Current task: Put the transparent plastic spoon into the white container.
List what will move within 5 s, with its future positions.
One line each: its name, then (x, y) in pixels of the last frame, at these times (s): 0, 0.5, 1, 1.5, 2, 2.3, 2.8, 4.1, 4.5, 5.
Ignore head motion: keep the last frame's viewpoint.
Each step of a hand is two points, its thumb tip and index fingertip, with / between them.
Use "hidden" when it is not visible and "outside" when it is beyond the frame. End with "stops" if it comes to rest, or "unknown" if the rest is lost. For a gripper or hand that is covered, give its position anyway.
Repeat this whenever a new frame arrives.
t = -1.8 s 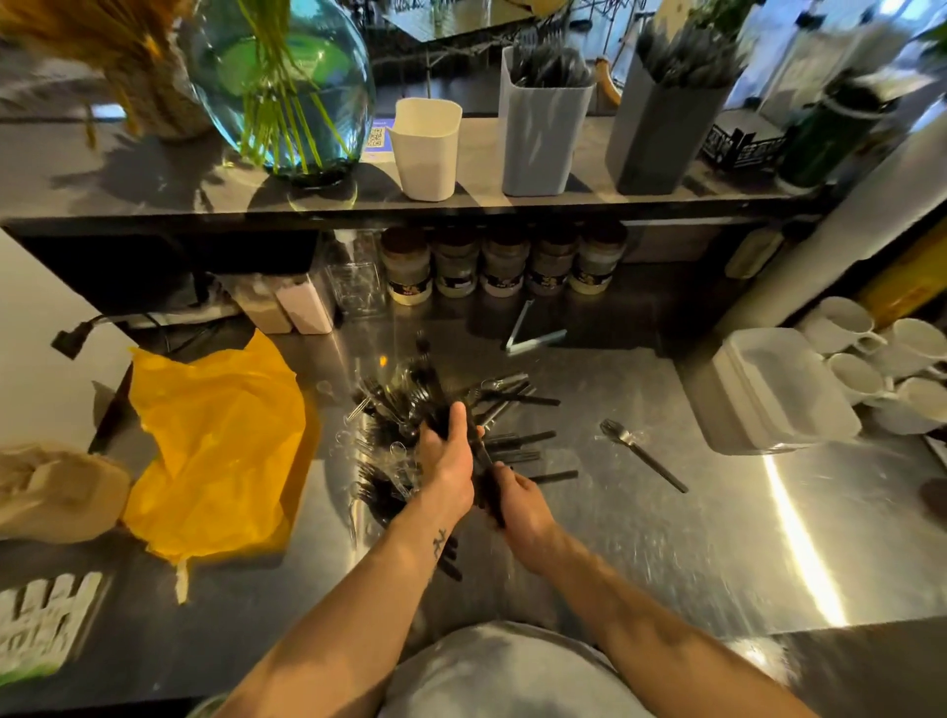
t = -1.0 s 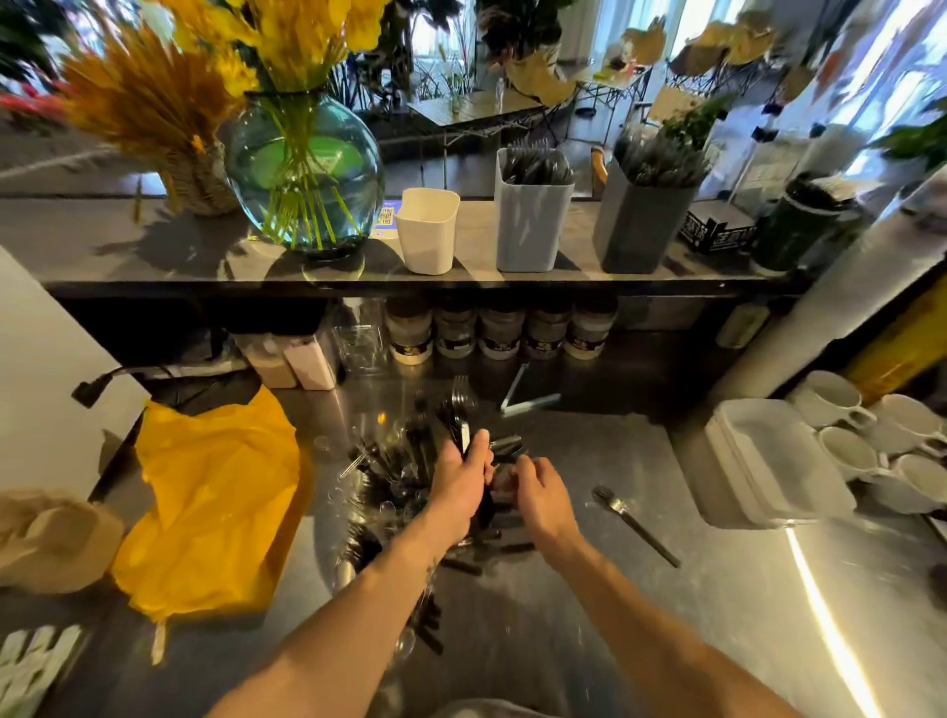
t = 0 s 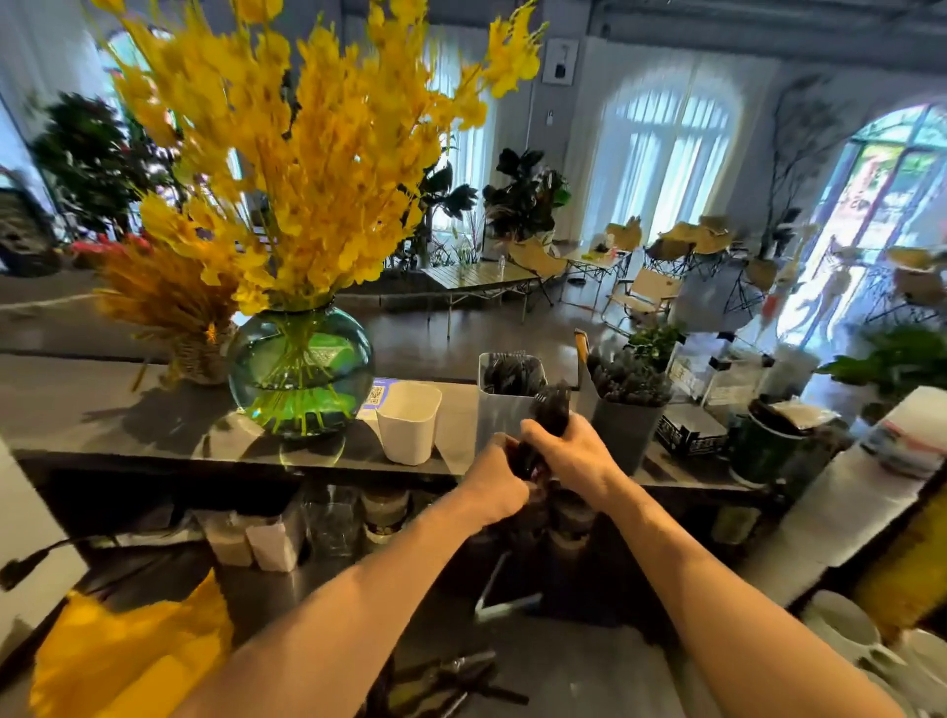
bunch of black plastic forks: (542, 432) (546, 331) (513, 352) (506, 369) (512, 373) (512, 373) (512, 373) hidden hidden hidden
left hand: (545, 494)/(523, 457) (468, 373)/(476, 360) (465, 327)/(495, 345) (463, 334)/(478, 348) (456, 398)/(478, 405) (411, 519)/(434, 517) outside outside outside outside
right hand: (522, 429)/(526, 443) (550, 301)/(559, 311) (500, 335)/(511, 339) (493, 377)/(514, 334) (517, 413)/(513, 391) (467, 543)/(459, 519) outside outside outside outside

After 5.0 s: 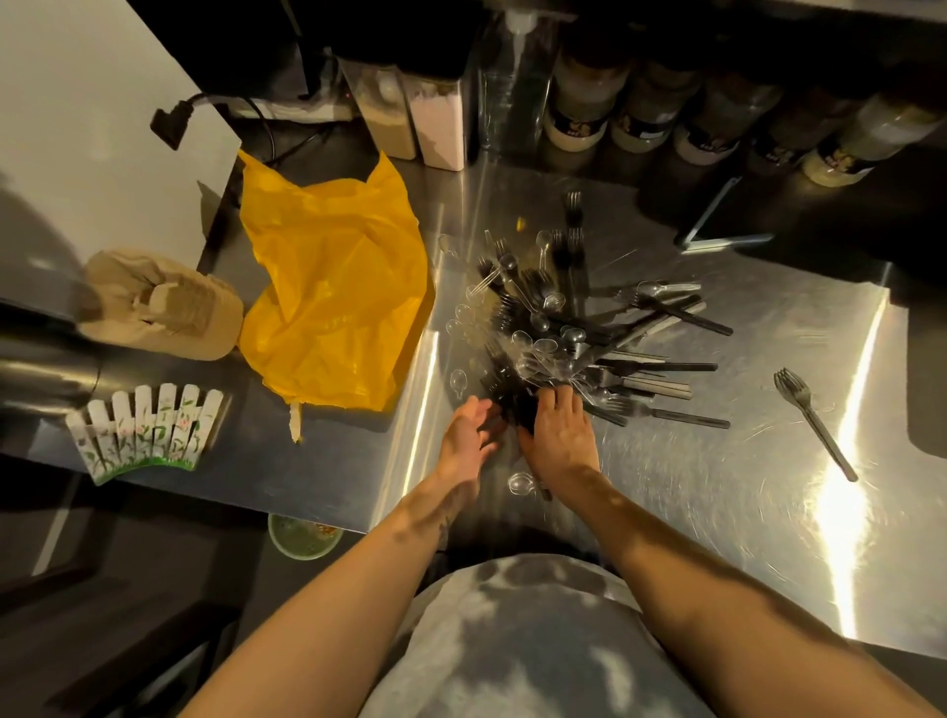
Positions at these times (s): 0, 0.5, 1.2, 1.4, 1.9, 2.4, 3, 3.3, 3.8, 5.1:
bunch of black plastic forks: hidden hidden hidden hidden hidden (574, 399) (674, 385) (678, 397) (704, 402) (711, 423)
left hand: (474, 402)/(491, 403) (478, 400)/(494, 400) (492, 400)/(512, 398) (491, 401)/(512, 398) (501, 405)/(514, 401) (520, 400)/(524, 402) (602, 398)/(605, 406) (657, 390)/(635, 391) (636, 386)/(628, 386) (696, 403)/(703, 392)
right hand: (521, 427)/(542, 396) (532, 430)/(551, 394) (536, 425)/(549, 395) (548, 423)/(549, 394) (564, 426)/(556, 396) (581, 418)/(569, 398) (650, 411)/(653, 402) (651, 425)/(657, 407) (685, 426)/(684, 410) (708, 418)/(681, 407)

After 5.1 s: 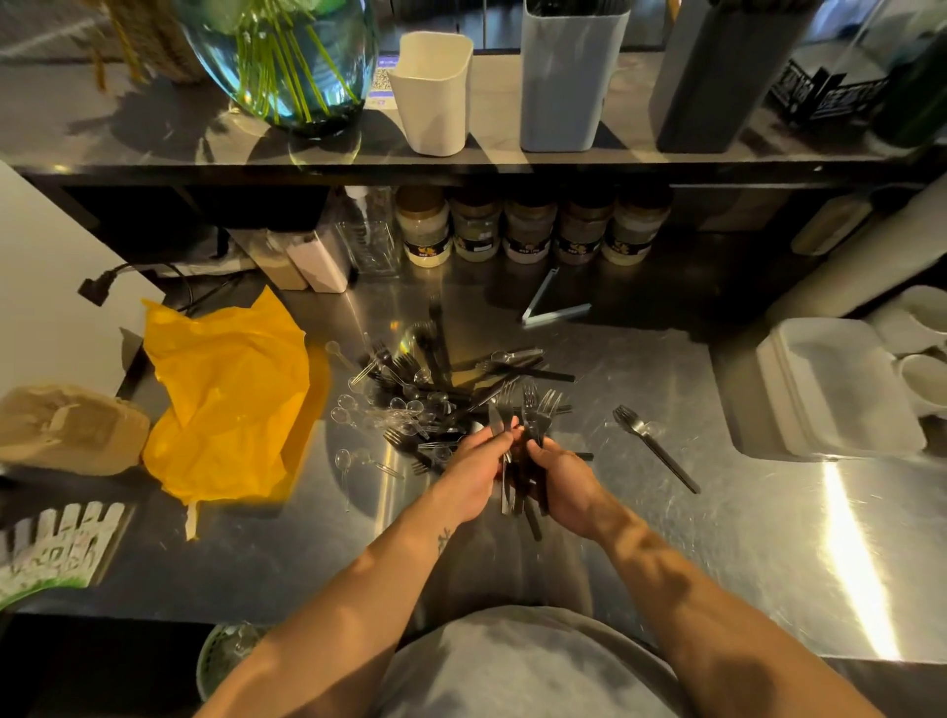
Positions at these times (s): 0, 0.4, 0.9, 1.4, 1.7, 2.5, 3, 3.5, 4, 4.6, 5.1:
bunch of black plastic forks: (533, 452) (537, 432) (540, 427) (558, 419) (564, 423) (546, 412) (554, 411) (561, 415) (567, 398) (586, 292) (656, 80)
black plastic knife: (502, 452) (504, 457) (517, 444) (509, 440) (490, 396) (487, 391) (491, 398) (491, 401) (497, 391) (519, 311) (574, 108)
left hand: (515, 436)/(524, 427) (518, 423)/(534, 414) (526, 417)/(541, 409) (510, 411)/(521, 400) (491, 381)/(495, 373) (509, 407)/(519, 394) (521, 418)/(527, 403) (520, 422)/(521, 407) (520, 404)/(531, 404) (530, 307)/(552, 329) (568, 131)/(597, 136)
right hand: (528, 447)/(508, 442) (533, 433)/(512, 424) (534, 427)/(519, 427) (546, 414)/(533, 420) (554, 416)/(552, 426) (540, 409)/(518, 396) (552, 407)/(526, 399) (556, 407)/(537, 410) (552, 381)/(542, 397) (590, 282)/(562, 285) (634, 89)/(615, 96)

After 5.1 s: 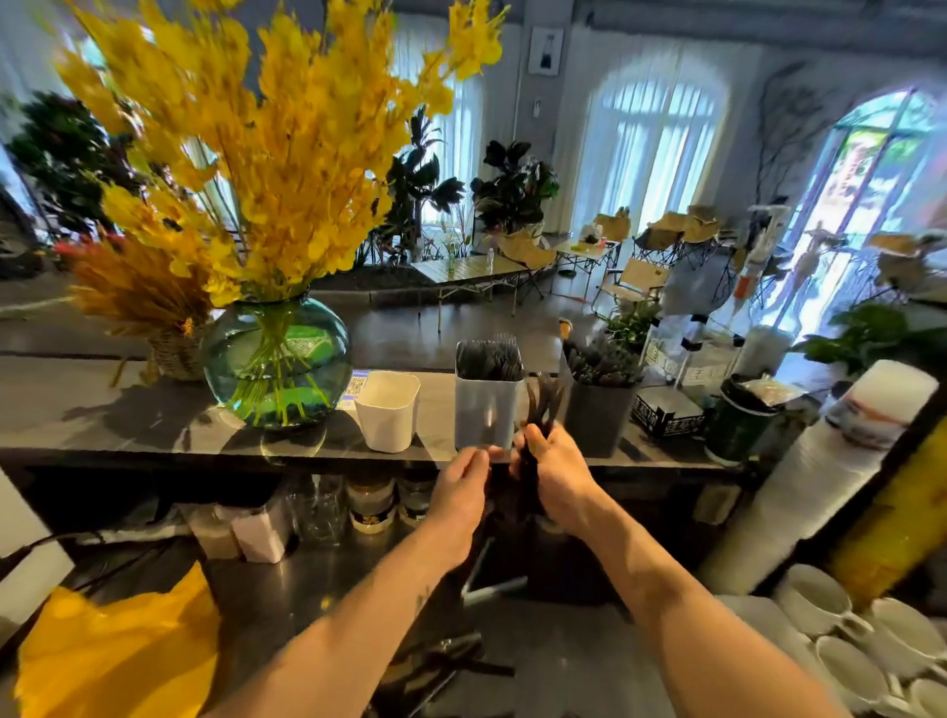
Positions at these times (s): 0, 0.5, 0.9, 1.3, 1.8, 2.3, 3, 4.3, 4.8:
bunch of black plastic forks: (536, 437) (545, 315) (544, 281) (514, 321) (519, 330) (505, 354) (482, 352) (482, 352) hidden
black plastic knife: (485, 441) (470, 365) (487, 347) (483, 352) (490, 346) (490, 349) (569, 331) hidden hidden
left hand: (482, 456)/(504, 461) (464, 345)/(476, 343) (481, 325)/(488, 328) (480, 337)/(487, 342) (488, 339)/(496, 341) (489, 338)/(495, 344) (551, 324)/(564, 334) (570, 620)/(571, 585) outside
right hand: (526, 430)/(514, 433) (539, 282)/(525, 312) (535, 253)/(532, 285) (498, 287)/(496, 315) (516, 281)/(518, 287) (497, 305)/(494, 319) (570, 281)/(558, 288) (638, 664)/(629, 637) outside

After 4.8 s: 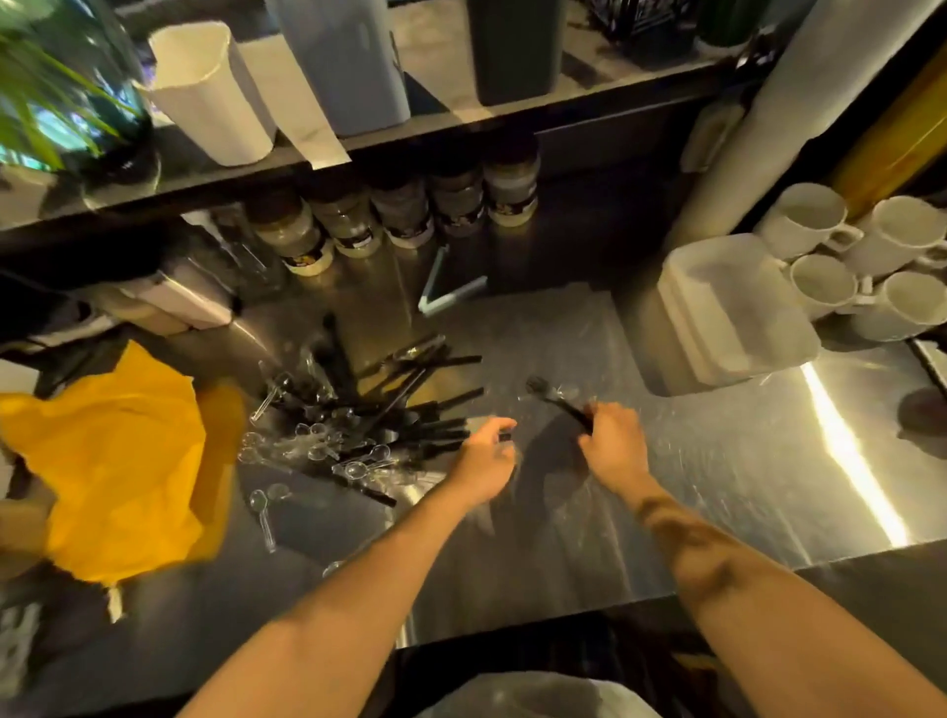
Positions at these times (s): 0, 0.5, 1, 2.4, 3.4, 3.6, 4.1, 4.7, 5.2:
black plastic fork: (565, 406) (501, 436) hidden hidden hidden hidden hidden hidden hidden
bunch of black plastic forks: hidden hidden (370, 500) (367, 480) (425, 476) (415, 485) (411, 501) (434, 487) (424, 488)
black plastic fork: hidden hidden hidden (429, 421) (464, 439) (462, 434) (473, 435) (448, 464) hidden
left hand: (506, 449)/(516, 427) (488, 450)/(487, 444) (364, 469)/(379, 467) (370, 468)/(385, 464) (431, 467)/(446, 461) (420, 475)/(430, 464) (418, 490)/(425, 481) (442, 468)/(450, 465) (429, 474)/(435, 469)
right hand: (584, 436)/(590, 421) (523, 454)/(518, 454) (429, 444)/(426, 441) (449, 429)/(447, 426) (459, 402)/(454, 415) (475, 452)/(479, 438) (495, 460)/(493, 444) (471, 487)/(471, 482) (485, 463)/(486, 457)

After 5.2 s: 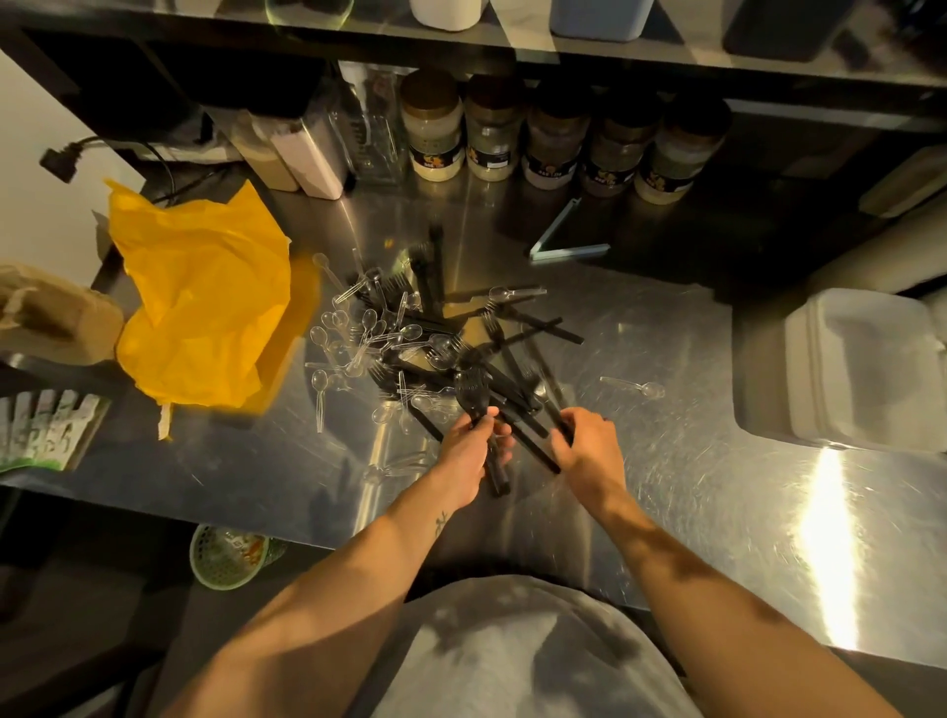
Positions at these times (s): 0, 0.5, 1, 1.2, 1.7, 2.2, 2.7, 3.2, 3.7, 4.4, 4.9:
bunch of black plastic forks: (484, 429) (477, 425) (453, 402) (431, 406) (421, 416) (432, 410) (396, 426) (418, 436) (435, 456) (468, 437) (463, 443)
black plastic fork: (503, 345) (503, 345) (503, 345) (503, 340) (494, 351) (446, 401) hidden hidden hidden hidden hidden
black plastic fork: hidden hidden hidden hidden hidden (497, 384) (477, 390) (494, 378) (520, 393) (499, 435) (499, 436)
left hand: (494, 418)/(500, 415) (488, 415)/(493, 411) (459, 398)/(466, 389) (442, 403)/(446, 397) (433, 413)/(437, 402) (438, 392)/(443, 388) (410, 417)/(410, 411) (429, 428)/(431, 421) (446, 443)/(451, 435) (482, 417)/(482, 415) (468, 427)/(476, 414)
right hand: (550, 429)/(552, 423) (551, 435)/(554, 429) (512, 383)/(517, 381) (509, 381)/(522, 367) (508, 367)/(506, 371) (459, 405)/(460, 397) (493, 396)/(499, 387) (521, 401)/(509, 409) (542, 414)/(525, 410) (546, 469)/(525, 429) (518, 452)/(509, 436)

